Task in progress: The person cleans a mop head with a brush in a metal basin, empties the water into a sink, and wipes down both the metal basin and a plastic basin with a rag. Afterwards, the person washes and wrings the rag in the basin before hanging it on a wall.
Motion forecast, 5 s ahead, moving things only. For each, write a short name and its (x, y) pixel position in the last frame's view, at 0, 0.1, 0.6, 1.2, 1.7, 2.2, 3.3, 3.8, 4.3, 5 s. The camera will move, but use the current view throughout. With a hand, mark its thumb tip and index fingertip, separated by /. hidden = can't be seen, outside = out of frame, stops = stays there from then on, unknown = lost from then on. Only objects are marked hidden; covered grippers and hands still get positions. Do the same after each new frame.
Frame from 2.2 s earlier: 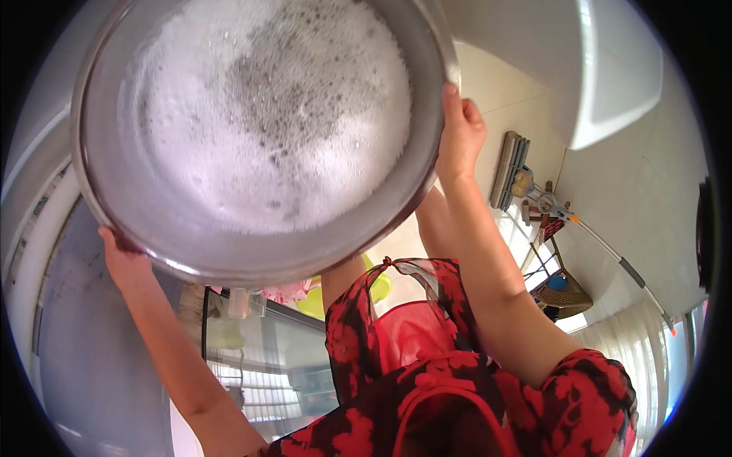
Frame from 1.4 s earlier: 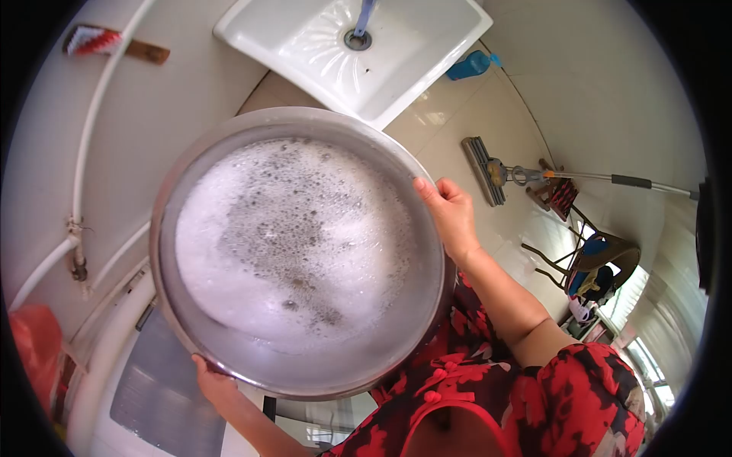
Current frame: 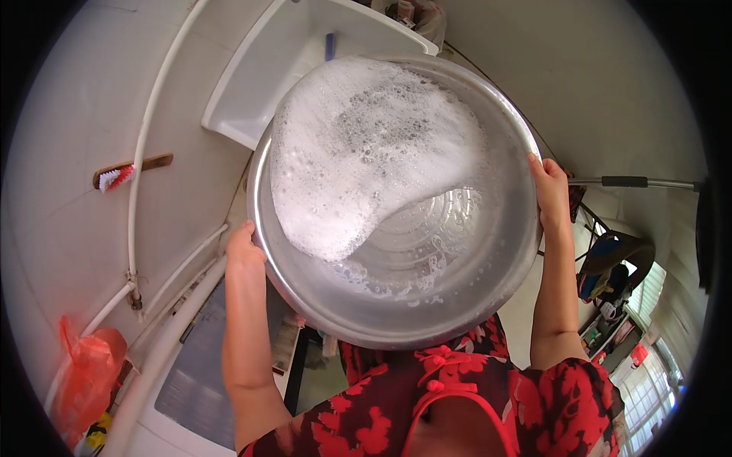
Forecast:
large metal basin: (396, 202) (402, 207) (412, 227) (446, 246) (449, 264) (450, 269) (413, 256) (405, 250) (408, 255) (422, 237)
left hand: (247, 221)/(251, 217) (250, 227)/(251, 221) (258, 249)/(260, 238) (274, 273)/(277, 262) (278, 276)/(276, 269) (281, 272)/(278, 266) (306, 307)/(322, 303) (303, 301)/(318, 294) (305, 301)/(320, 292) (330, 288)/(332, 282)
right hand: (532, 155)/(533, 173) (535, 156)/(536, 174) (545, 162)/(547, 179) (571, 158)/(575, 175) (566, 172)/(565, 183) (568, 186)/(562, 192) (403, 223)/(404, 190) (333, 281)/(330, 256) (490, 263)/(486, 235) (355, 276)/(352, 246)

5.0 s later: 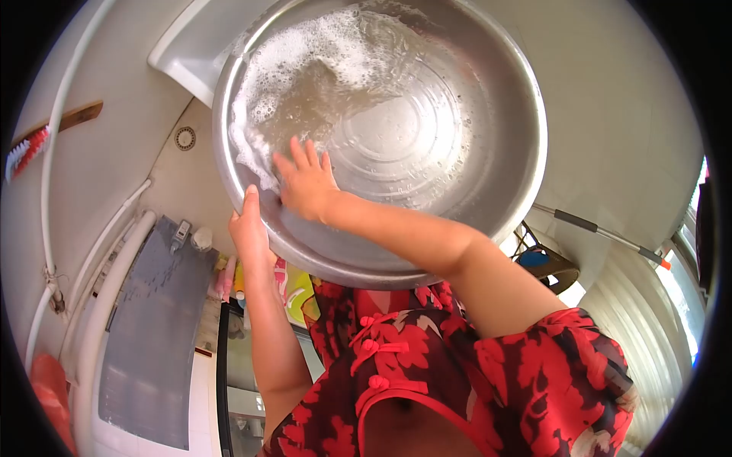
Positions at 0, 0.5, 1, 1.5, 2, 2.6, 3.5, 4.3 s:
large metal basin: (381, 133) (396, 123) (434, 112) (456, 89) (476, 129) (365, 192) (333, 251) (342, 189)
light gray rag: hidden hidden hidden (263, 253) (263, 253) (263, 253) (263, 253) (279, 274)
left hand: (251, 188)/(255, 187) (267, 186)/(267, 188) (243, 169)/(264, 164) (324, 171)/(339, 165) (305, 176)/(325, 163) (293, 253)/(302, 237) (327, 323)/(330, 316) (288, 262)/(281, 264)
right hand: (287, 179)/(287, 140) (536, 101)/(545, 76) (603, 20)/(586, 5) unknown

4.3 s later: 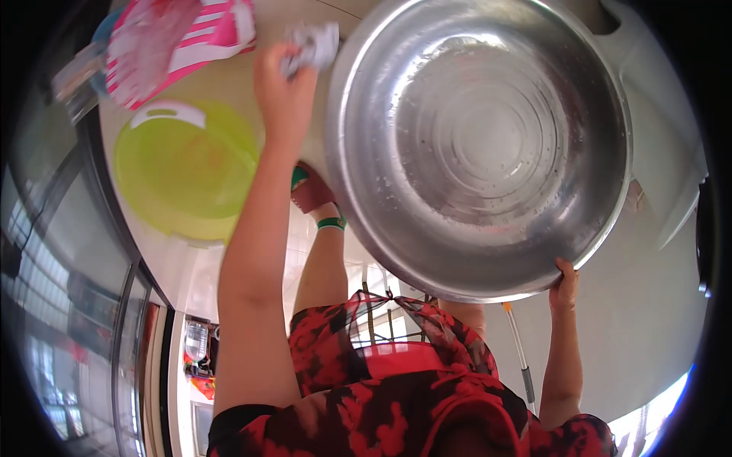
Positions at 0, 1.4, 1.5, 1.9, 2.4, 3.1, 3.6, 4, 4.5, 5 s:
large metal basin: (480, 143) (404, 104) (406, 104) (455, 137) hidden hidden hidden hidden hidden hidden
light gray rag: (311, 48) (303, 162) (384, 142) hidden hidden hidden hidden hidden hidden hidden
left hand: (306, 67)/(293, 49) (326, 203)/(306, 160) (331, 177)/(308, 139) (249, 108)/(258, 106) unknown
right hand: (561, 260)/(561, 245) (504, 191)/(505, 185) (503, 191)/(506, 187) (531, 231)/(530, 226) (607, 336)/(612, 320) (607, 369)/(607, 352) unknown

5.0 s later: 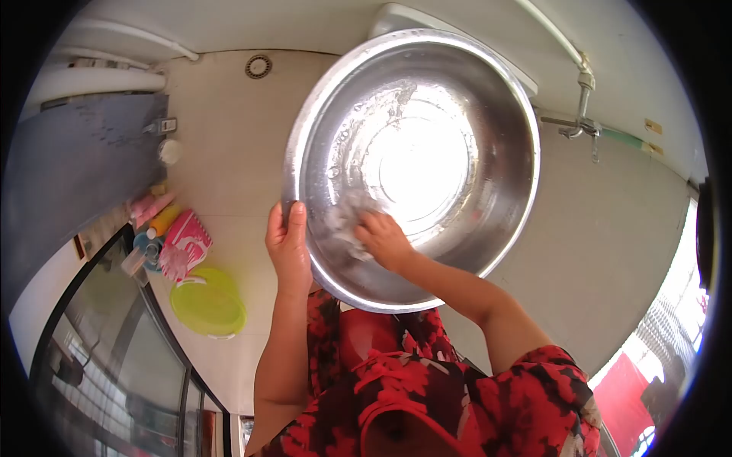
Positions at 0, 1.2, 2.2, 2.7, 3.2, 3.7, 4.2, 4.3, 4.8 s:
large metal basin: (412, 169) (424, 159) (424, 177) (439, 190) (437, 179) (428, 172) (419, 173) (424, 174) (432, 175)
light gray rag: (351, 225) (330, 197) (325, 182) (400, 279) (504, 229) (528, 180) (445, 79) (493, 100) (406, 245)
left hand: (298, 206)/(299, 196) (285, 210)/(299, 197) (286, 210)/(307, 203) (330, 203)/(324, 190) (324, 201)/(308, 188) (315, 217)/(294, 196) (312, 223)/(294, 199) (317, 222)/(297, 193) (330, 221)/(310, 192)
right hand: (370, 239)/(363, 227) (318, 216)/(323, 189) (305, 184)/(331, 157) (403, 316)/(393, 286) (524, 248)/(512, 237) (530, 188)/(537, 177) (445, 75)/(444, 65) (483, 105)/(481, 93) (395, 262)/(386, 257)

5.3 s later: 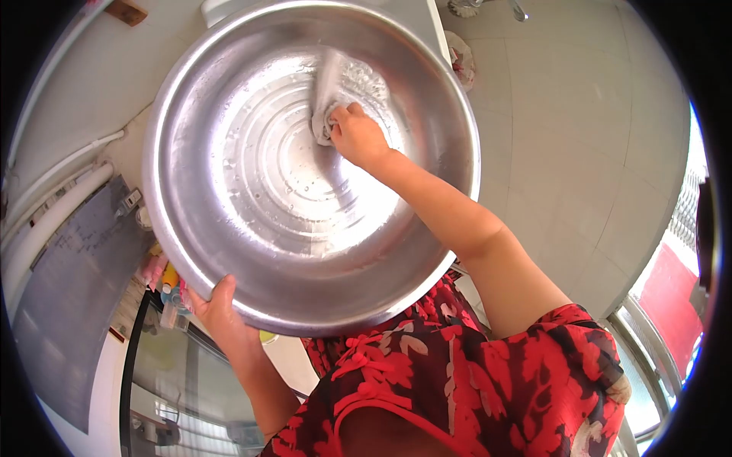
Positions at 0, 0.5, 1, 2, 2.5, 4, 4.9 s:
large metal basin: (311, 166) (246, 166) (248, 179) (216, 204) (210, 200) (217, 197) (223, 194)
light gray rag: (327, 103) (242, 159) (313, 97) (399, 82) hidden (375, 108) (392, 105)
left hand: (227, 278)/(198, 252) (105, 299)/(75, 234) (31, 222)/(48, 121) unknown
right hand: (334, 127)/(329, 116) (273, 196)/(263, 185) (317, 116)/(305, 107) (367, 97)/(368, 80) (383, 113)/(381, 111) (377, 116)/(364, 110) (375, 99)/(369, 104)

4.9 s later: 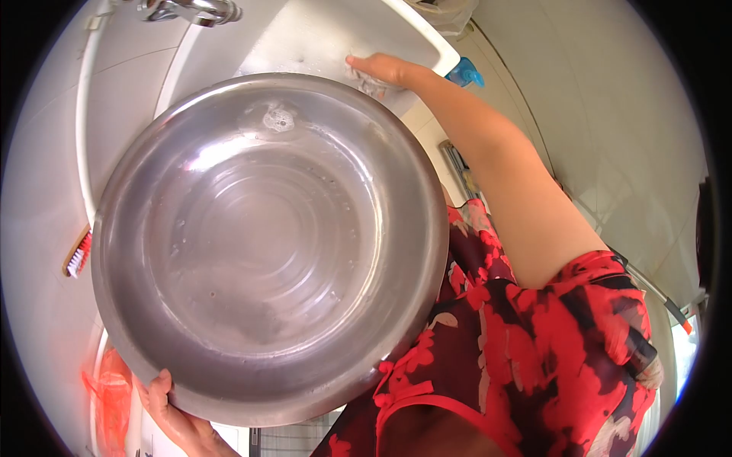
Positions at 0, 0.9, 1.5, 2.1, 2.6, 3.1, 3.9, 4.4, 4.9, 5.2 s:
large metal basin: (270, 247) (281, 269) (268, 283) (270, 204) (255, 183) (261, 182) (252, 199) stops
light gray rag: (372, 83) (419, 67) (347, 138) (348, 144) (316, 125) (298, 134) (270, 144) stops
lime green plastic basin: hidden hidden hidden (348, 276) (348, 276) (348, 276) (346, 275) (358, 263) (353, 246) (338, 225)
left hand: (154, 374)/(143, 347) (117, 365)/(122, 360) (221, 352)/(223, 343) (236, 260)/(232, 255) (223, 232)/(223, 229) (288, 255)/(287, 248) (375, 299)/(383, 291) (376, 298)/(374, 292) (362, 298)/(362, 290) (331, 282)/(333, 273)
right hand: (356, 85)/(357, 88) (372, 91)/(365, 79) (273, 221)/(289, 205) (304, 163)/(312, 155) (273, 154)/(279, 141) (261, 181)/(262, 158) (319, 276)/(318, 267) (315, 278)/(322, 273) (309, 252)/(317, 243) (300, 215)/(314, 206)

